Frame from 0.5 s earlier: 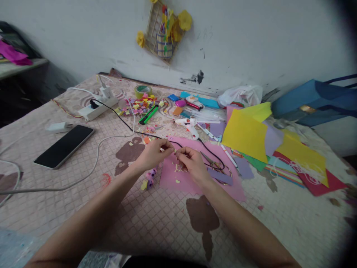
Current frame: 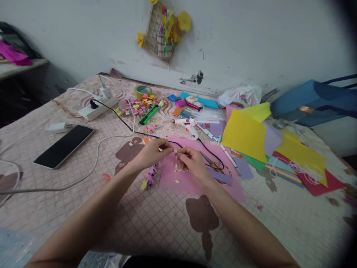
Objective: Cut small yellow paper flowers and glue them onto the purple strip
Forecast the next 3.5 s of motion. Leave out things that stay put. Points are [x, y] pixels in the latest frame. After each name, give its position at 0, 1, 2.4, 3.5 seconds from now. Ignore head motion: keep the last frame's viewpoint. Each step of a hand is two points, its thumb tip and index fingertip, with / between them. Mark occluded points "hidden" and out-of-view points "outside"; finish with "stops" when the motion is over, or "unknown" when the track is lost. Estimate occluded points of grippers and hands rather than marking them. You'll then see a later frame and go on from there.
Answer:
purple and yellow paper flower garland: [151, 173] [151, 175] [153, 168] [153, 165]
left hand: [172, 150]/[173, 152] [172, 151]/[171, 153] [160, 137]/[161, 135] [182, 183]/[184, 185]
right hand: [178, 155]/[177, 156] [178, 155]/[176, 155] [207, 142]/[208, 142] [178, 143]/[176, 144]

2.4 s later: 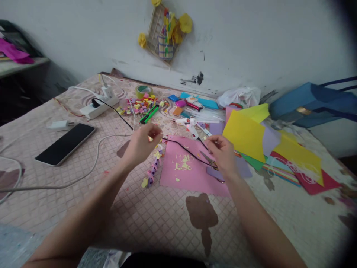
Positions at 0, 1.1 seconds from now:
left hand: [161, 136]/[162, 134] [183, 181]/[184, 183]
right hand: [207, 141]/[208, 141] [178, 142]/[176, 143]

